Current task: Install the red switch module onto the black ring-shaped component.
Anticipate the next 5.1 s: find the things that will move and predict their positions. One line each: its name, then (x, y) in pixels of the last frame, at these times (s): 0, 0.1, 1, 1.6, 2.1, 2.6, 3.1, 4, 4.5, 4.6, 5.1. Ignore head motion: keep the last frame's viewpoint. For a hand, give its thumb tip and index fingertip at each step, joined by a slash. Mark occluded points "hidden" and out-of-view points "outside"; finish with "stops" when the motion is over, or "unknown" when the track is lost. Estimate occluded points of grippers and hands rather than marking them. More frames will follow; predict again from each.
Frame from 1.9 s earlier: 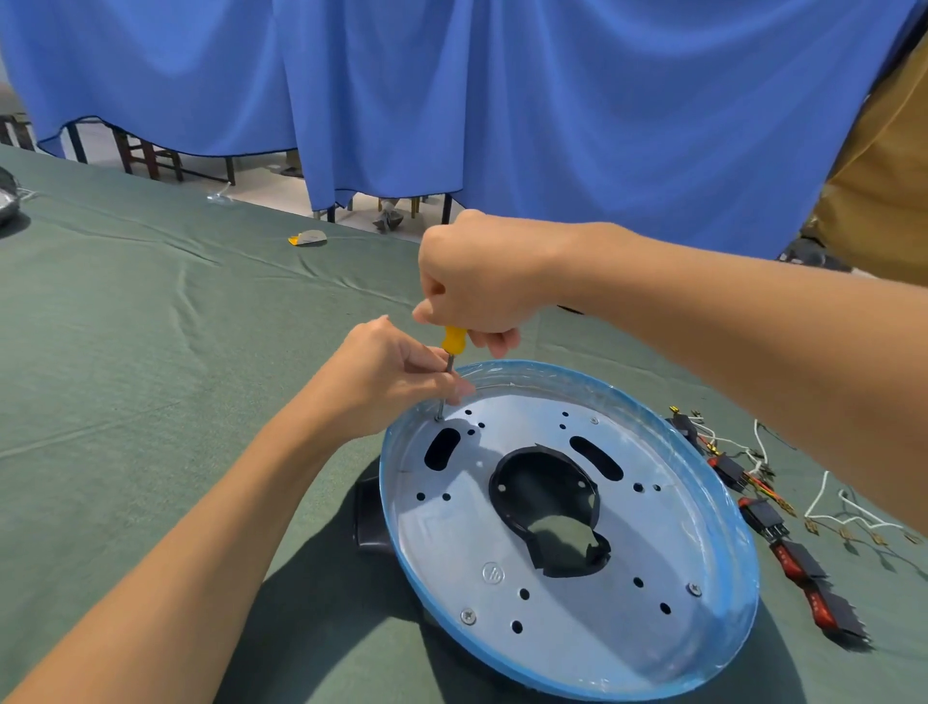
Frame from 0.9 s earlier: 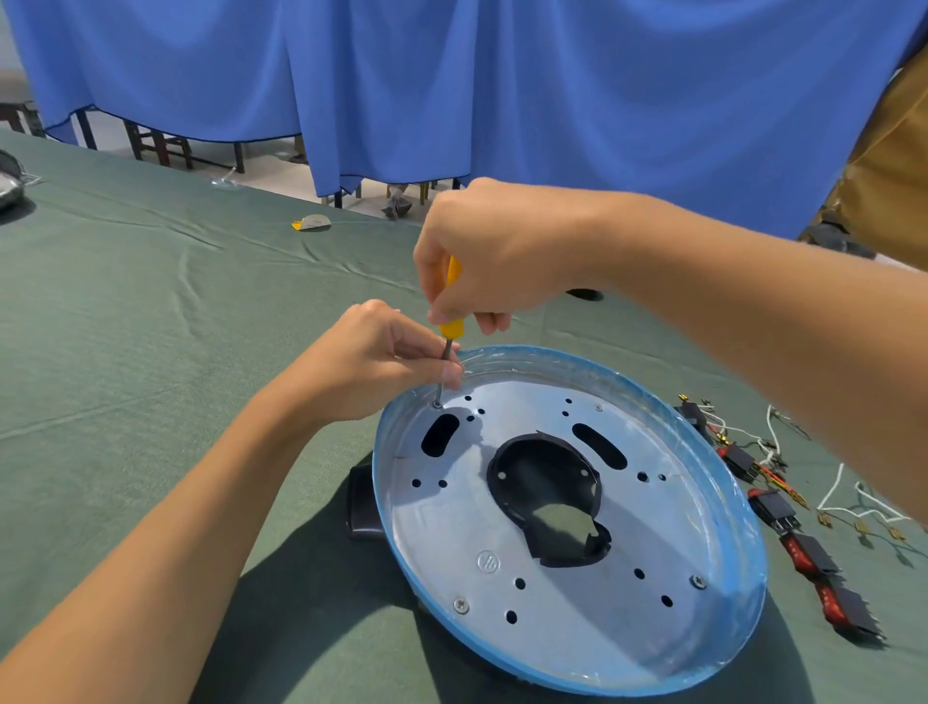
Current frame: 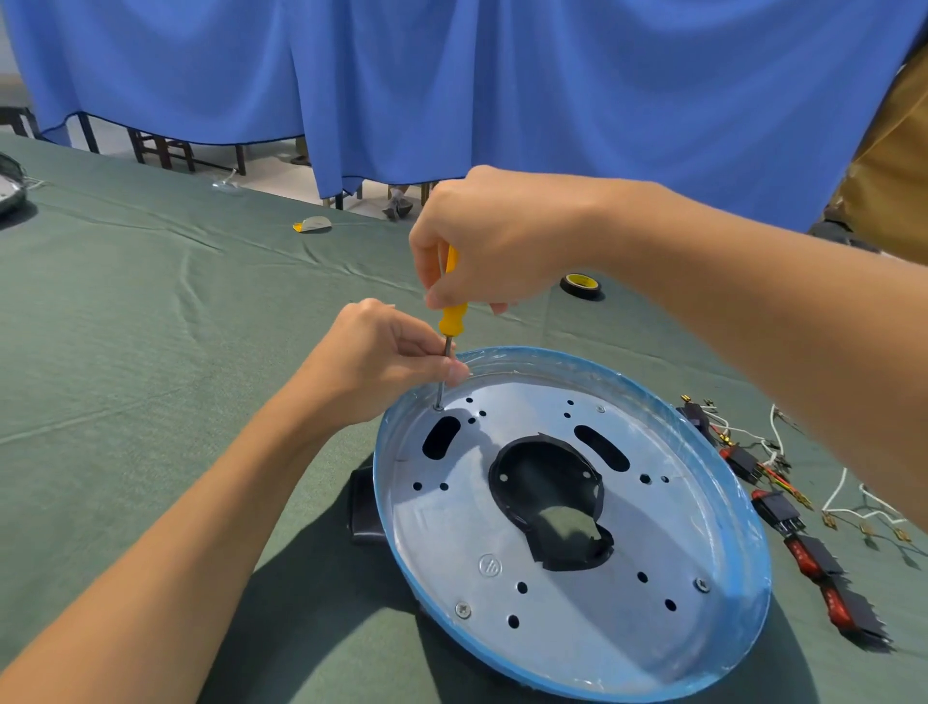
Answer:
right hand: (422, 288)/(436, 295) (410, 294)/(437, 292) (423, 306)/(428, 300) (416, 314)/(420, 300) (419, 319)/(422, 295) (446, 297)/(416, 297) (423, 305)/(439, 300) (420, 298)/(453, 305) (415, 289)/(469, 300) (415, 283)/(475, 306) (422, 311)/(446, 316)

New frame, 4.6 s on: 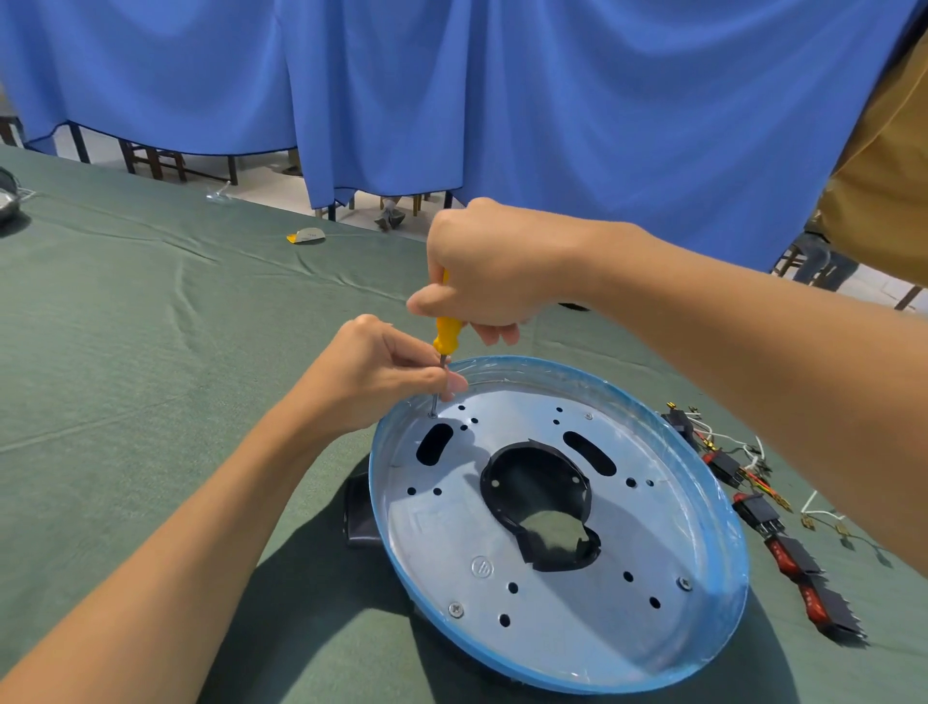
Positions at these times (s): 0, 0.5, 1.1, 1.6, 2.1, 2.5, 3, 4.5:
right hand: (410, 294)/(468, 316) (416, 320)/(440, 325) (443, 331)/(433, 332) (412, 332)/(454, 324) (432, 320)/(425, 319) (414, 308)/(436, 307) (410, 286)/(464, 312) (419, 292)/(445, 303)

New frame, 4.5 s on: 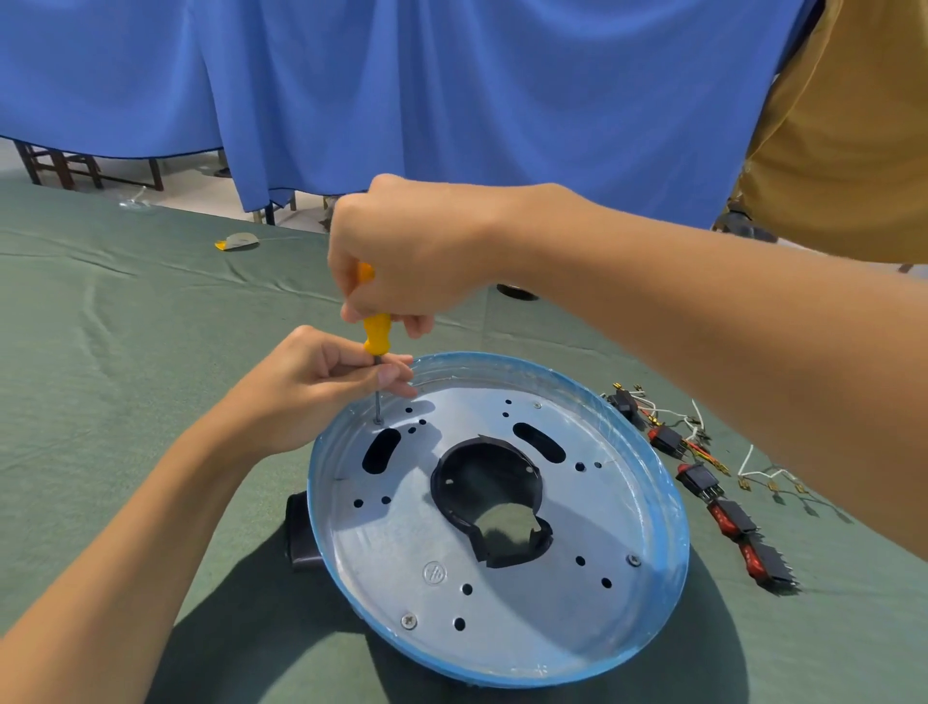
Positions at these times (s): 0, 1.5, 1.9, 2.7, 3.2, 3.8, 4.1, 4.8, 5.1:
yellow-handled screwdriver: (377, 338) (501, 326) (599, 335) (610, 353) (696, 344) (647, 459) (627, 480) (626, 473) (624, 472)
round blue base with black ring: (496, 517) (501, 513) (508, 511) (508, 510) (536, 421) (559, 285) (556, 356) (491, 414) (484, 413)
left hand: (394, 375)/(414, 380) (382, 399)/(375, 429) (400, 398)/(404, 424) (395, 417)/(389, 433) (384, 310)/(419, 314) (424, 324)/(462, 212) (447, 356)/(515, 295) (502, 480)/(516, 416) (499, 492)/(492, 422)
right hand: (349, 296)/(378, 305) (523, 294)/(519, 306) (632, 312)/(622, 319) (638, 332)/(628, 341) (722, 335)/(712, 340) (636, 455)/(650, 466) (623, 470)/(630, 467) (625, 467)/(625, 456) (621, 466)/(620, 459)

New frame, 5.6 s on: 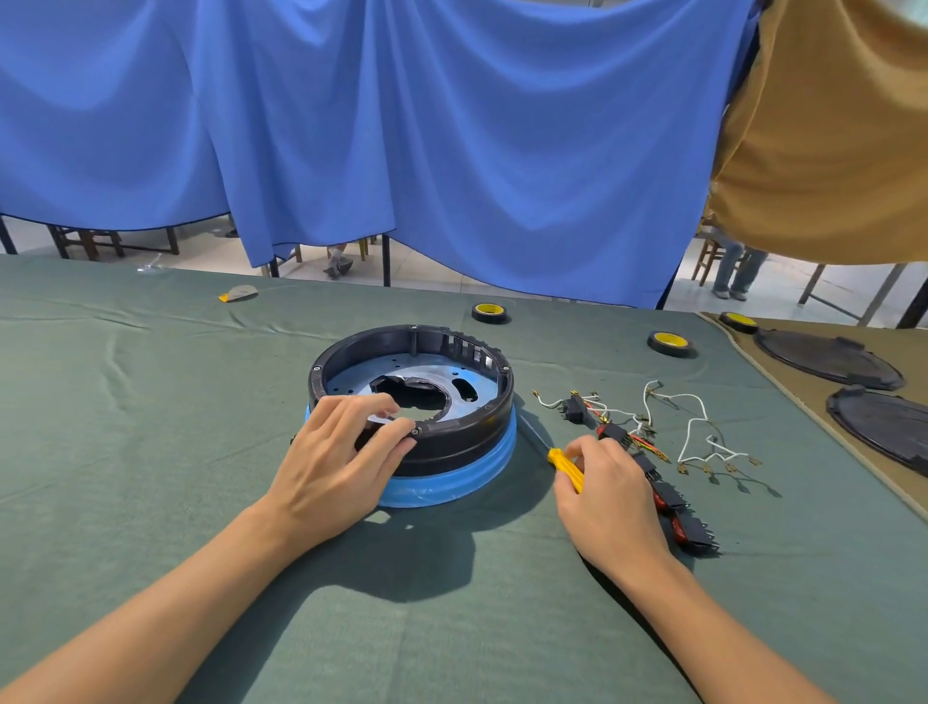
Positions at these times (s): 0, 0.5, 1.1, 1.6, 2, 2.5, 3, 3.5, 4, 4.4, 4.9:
yellow-handled screwdriver: (561, 462) (565, 460) (565, 460) (578, 449) stops
round blue base with black ring: (410, 412) (412, 411) (412, 409) (407, 408) (408, 404) (409, 397) (409, 398) (410, 394) (396, 390) (385, 390) (380, 394)
red and black switch module: (612, 434) (612, 434) (612, 434) (612, 434) (605, 434) (595, 407) (577, 409) (562, 418) (549, 432) (544, 425) (540, 425)
left hand: (403, 426)/(398, 419) (405, 425)/(403, 428) (520, 408)/(500, 384) (478, 418)/(491, 376) (474, 418)/(486, 382) (484, 409)/(479, 385) (486, 409)/(469, 410) (526, 371)/(481, 370) (475, 395)/(452, 406) (489, 369)/(450, 375) (446, 406)/(427, 404)
right hand: (562, 462)/(563, 456) (561, 463)/(566, 458) (542, 468)/(547, 449) (557, 452)/(558, 446) (597, 432)/(594, 420) (584, 413)/(588, 389) (591, 399)/(565, 391) (546, 435)/(565, 372) (540, 451)/(545, 384) (540, 447)/(555, 375) (537, 448)/(549, 379)

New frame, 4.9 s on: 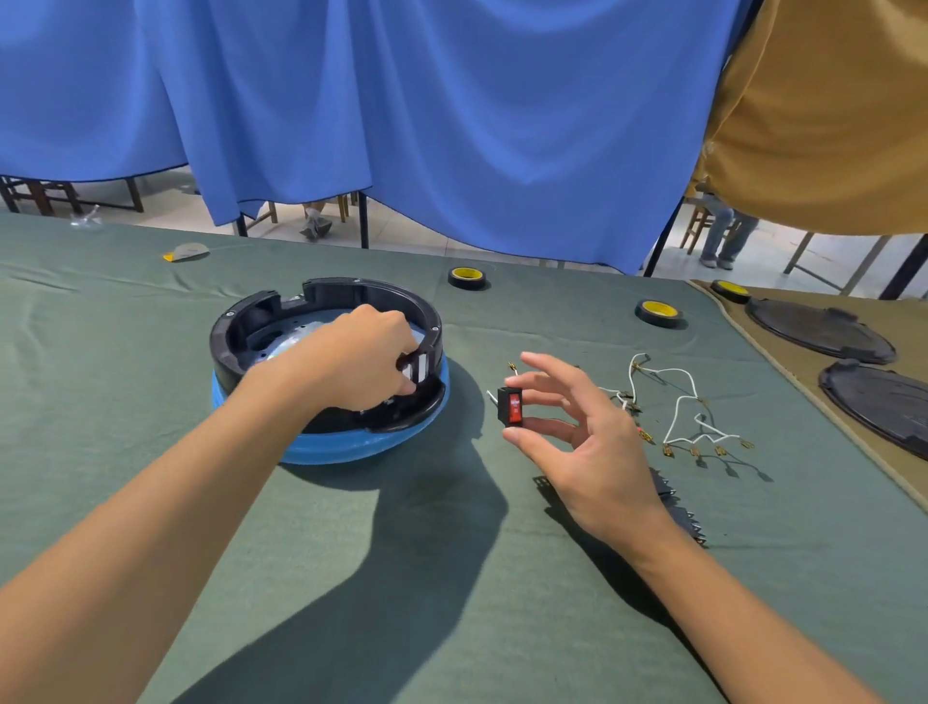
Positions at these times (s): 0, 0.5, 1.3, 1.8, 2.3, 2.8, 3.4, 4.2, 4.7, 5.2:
round blue base with black ring: (329, 369) (333, 375) (338, 379) (338, 386) (341, 392) stops
red and black switch module: (510, 406) (498, 415) (434, 404) (430, 407) (433, 406) (441, 404) (442, 399) stops
left hand: (408, 382)/(385, 381) (433, 376)/(399, 389) (405, 333)/(364, 388) (401, 351)/(362, 401) (405, 359)/(369, 412) (428, 364)/(391, 397) (440, 356)/(420, 380) (440, 362)/(420, 378) (436, 356)/(417, 374) (428, 363)/(402, 406)
right hand: (507, 431)/(521, 354) (497, 437)/(505, 357) (441, 414)/(428, 382) (444, 410)/(430, 386) (450, 404)/(437, 384) (445, 386)/(439, 377) (451, 398)/(443, 397) (443, 397)/(439, 396) (443, 392)/(441, 394) (441, 379)/(442, 401)

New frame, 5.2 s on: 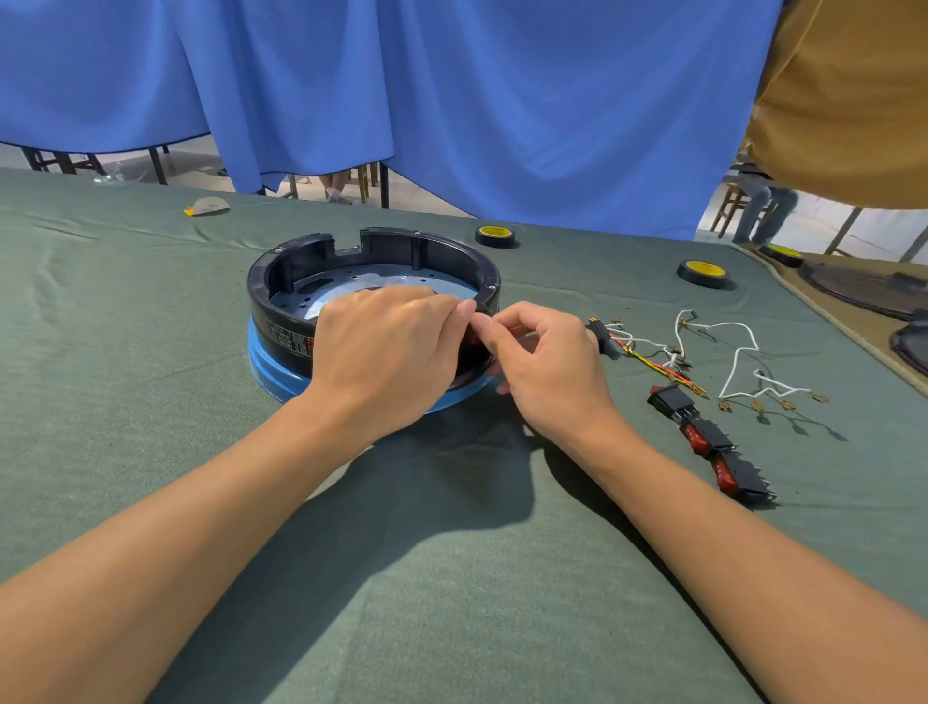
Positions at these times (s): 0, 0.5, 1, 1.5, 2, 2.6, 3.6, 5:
red and black switch module: (671, 402) (672, 402) (640, 387) (546, 332) (526, 323) (520, 313) (482, 336) (481, 350)
left hand: (463, 292)/(432, 342) (476, 304)/(446, 329) (469, 289)/(455, 312) (488, 284)/(449, 298) (520, 323)/(495, 310) (529, 316)/(474, 327) (449, 303)/(413, 352) (468, 309)/(425, 338)
right hand: (475, 314)/(476, 339) (655, 375)/(683, 370) (612, 387)/(622, 376) (546, 348)/(541, 326) (527, 333)/(528, 304) (553, 312)/(511, 290) (481, 351)/(484, 333) (480, 323)/(481, 328)

